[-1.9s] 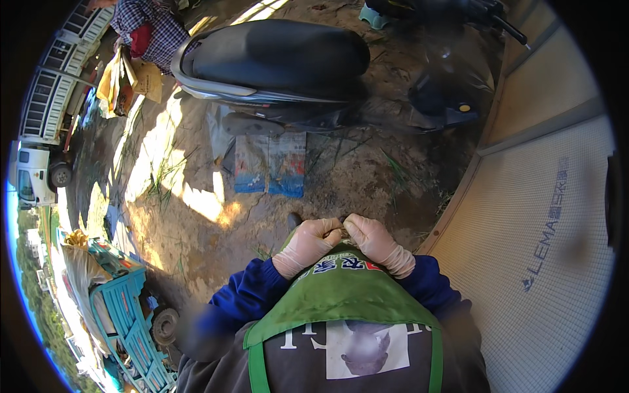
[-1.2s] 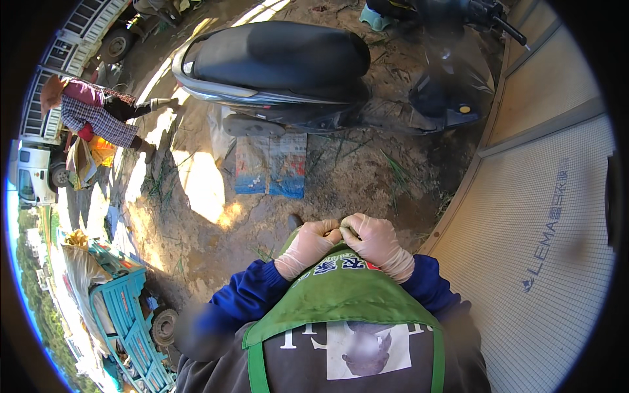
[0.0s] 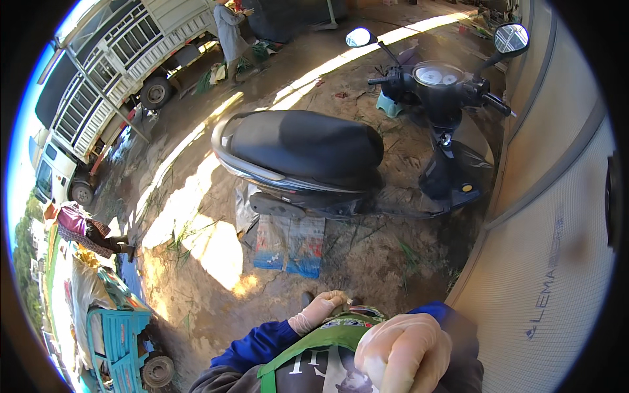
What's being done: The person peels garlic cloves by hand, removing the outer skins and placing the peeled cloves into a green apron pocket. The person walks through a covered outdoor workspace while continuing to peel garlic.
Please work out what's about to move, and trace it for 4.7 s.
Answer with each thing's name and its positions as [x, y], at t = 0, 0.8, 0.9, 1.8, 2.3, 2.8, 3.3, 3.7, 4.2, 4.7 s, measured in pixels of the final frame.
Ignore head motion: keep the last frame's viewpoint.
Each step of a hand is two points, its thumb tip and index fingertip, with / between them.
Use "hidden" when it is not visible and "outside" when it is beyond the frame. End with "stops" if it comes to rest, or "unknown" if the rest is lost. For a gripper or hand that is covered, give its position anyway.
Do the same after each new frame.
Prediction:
handful of small pale cloves: hidden hidden hidden hidden [178, 269] [180, 248] hidden hidden hidden hidden
left hand: [344, 299]/[348, 304] [320, 287]/[327, 291] [311, 285]/[318, 292] [198, 282]/[200, 277] [168, 266]/[172, 250] [177, 238]/[183, 230] [153, 220]/[155, 219] [157, 200]/[158, 202] [180, 163]/[181, 164] [193, 123]/[193, 124]
right hand: outside [318, 286]/[315, 285] [314, 282]/[310, 281] [202, 273]/[201, 274] [177, 254]/[176, 254] [180, 241]/[181, 239] [148, 216]/[150, 215] [160, 201]/[160, 198] [179, 160]/[180, 160] [191, 124]/[195, 126]

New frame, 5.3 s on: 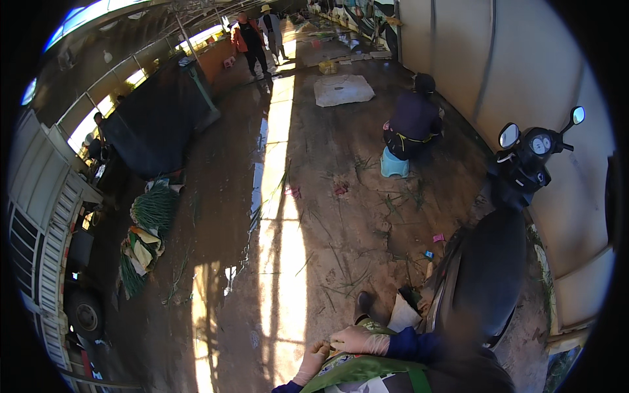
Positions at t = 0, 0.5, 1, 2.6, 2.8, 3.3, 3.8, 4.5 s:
handful of small pale cloves: hidden hidden hidden hidden hidden [341, 65] [354, 59] hidden
left hand: [328, 343]/[332, 348] [346, 260]/[348, 265] [345, 189]/[348, 192] [359, 82]/[362, 84] [348, 71]/[352, 74] [337, 63]/[345, 64] [354, 57]/[359, 57] [371, 52]/[370, 51]
right hand: [333, 345]/[335, 343] [350, 259]/[348, 262] [353, 182]/[358, 183] [362, 80]/[358, 82] [356, 74]/[353, 75] [347, 59]/[347, 60] [356, 56]/[357, 57] [371, 49]/[372, 50]

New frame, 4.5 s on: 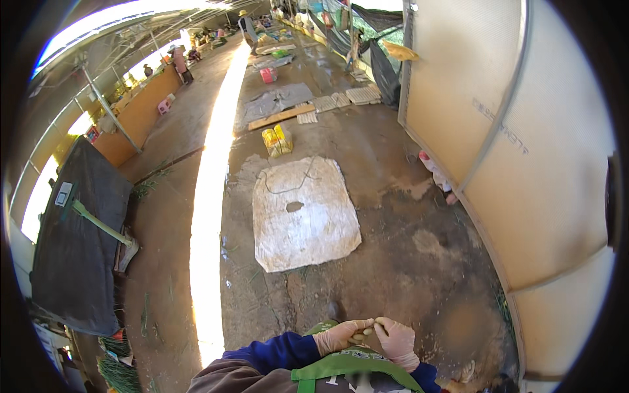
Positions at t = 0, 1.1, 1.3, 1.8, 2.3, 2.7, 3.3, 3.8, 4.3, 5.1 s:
single pale clove: [374, 321] [410, 190] [416, 183] [407, 151] [380, 123] hidden hidden hidden hidden hidden
left hand: [372, 323]/[369, 331] [409, 191]/[409, 196] [413, 183]/[415, 189] [407, 152]/[408, 157] [381, 125]/[382, 129] [366, 109]/[367, 112] [374, 98]/[376, 101] [363, 90]/[365, 94] [342, 83]/[345, 88] [332, 70]/[333, 73]
right hand: [376, 325]/[376, 323] [416, 192]/[418, 192] [421, 184]/[424, 184] [412, 150]/[414, 150] [385, 120]/[387, 120] [371, 103]/[373, 103] [376, 93]/[376, 98] [365, 88]/[364, 92] [343, 78]/[343, 82] [332, 66]/[333, 70]

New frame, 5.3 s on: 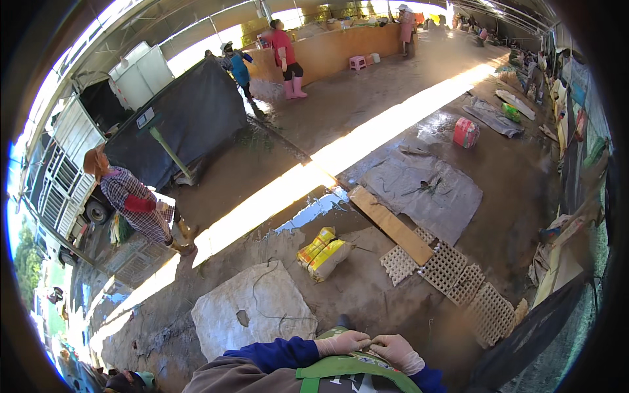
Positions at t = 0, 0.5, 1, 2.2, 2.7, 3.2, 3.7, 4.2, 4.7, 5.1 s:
single pale clove: hidden hidden [385, 260] hidden hidden hidden hidden hidden hidden [506, 117]
left hand: [370, 343]/[367, 347] [390, 303]/[387, 309] [382, 259]/[384, 268] [491, 242]/[489, 250] [515, 236]/[511, 242] [528, 185]/[529, 187] [536, 158]/[538, 160] [533, 144]/[536, 147] [519, 126]/[522, 129] [505, 116]/[507, 117]
right hand: [371, 347]/[370, 345] [390, 306]/[391, 305] [409, 230]/[405, 232] [532, 231]/[525, 233] [520, 229]/[518, 231] [534, 176]/[532, 178] [539, 156]/[537, 159] [536, 143]/[534, 145] [526, 123]/[525, 124] [512, 109]/[512, 112]

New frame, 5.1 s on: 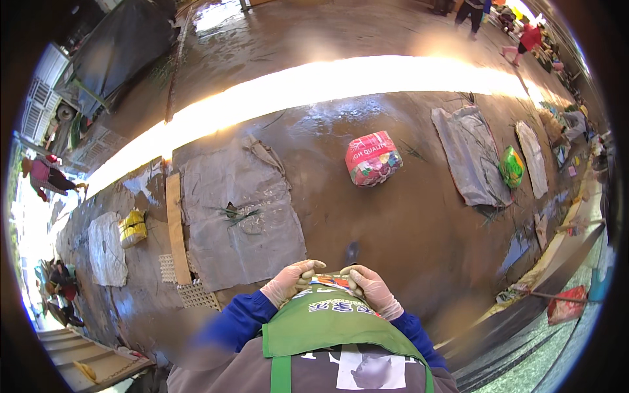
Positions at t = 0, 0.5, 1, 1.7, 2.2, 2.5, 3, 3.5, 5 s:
single pale clove: [320, 264] [303, 234] [289, 209] [302, 219] [316, 240] [321, 239] [313, 224] hidden hidden
left hand: [313, 262]/[325, 267] [317, 230]/[327, 229] [286, 216]/[292, 207] [306, 224]/[301, 218] [319, 242]/[314, 238] [325, 242]/[319, 238] [316, 228]/[311, 224] [308, 222]/[296, 214] [307, 213]/[308, 211]
right hand: [353, 272]/[342, 274] [357, 208]/[348, 215] [301, 158]/[301, 165] [240, 189]/[238, 192] [271, 203]/[272, 206] [289, 210]/[289, 213] [310, 207]/[308, 212] [305, 199]/[303, 203] [308, 204]/[305, 209]

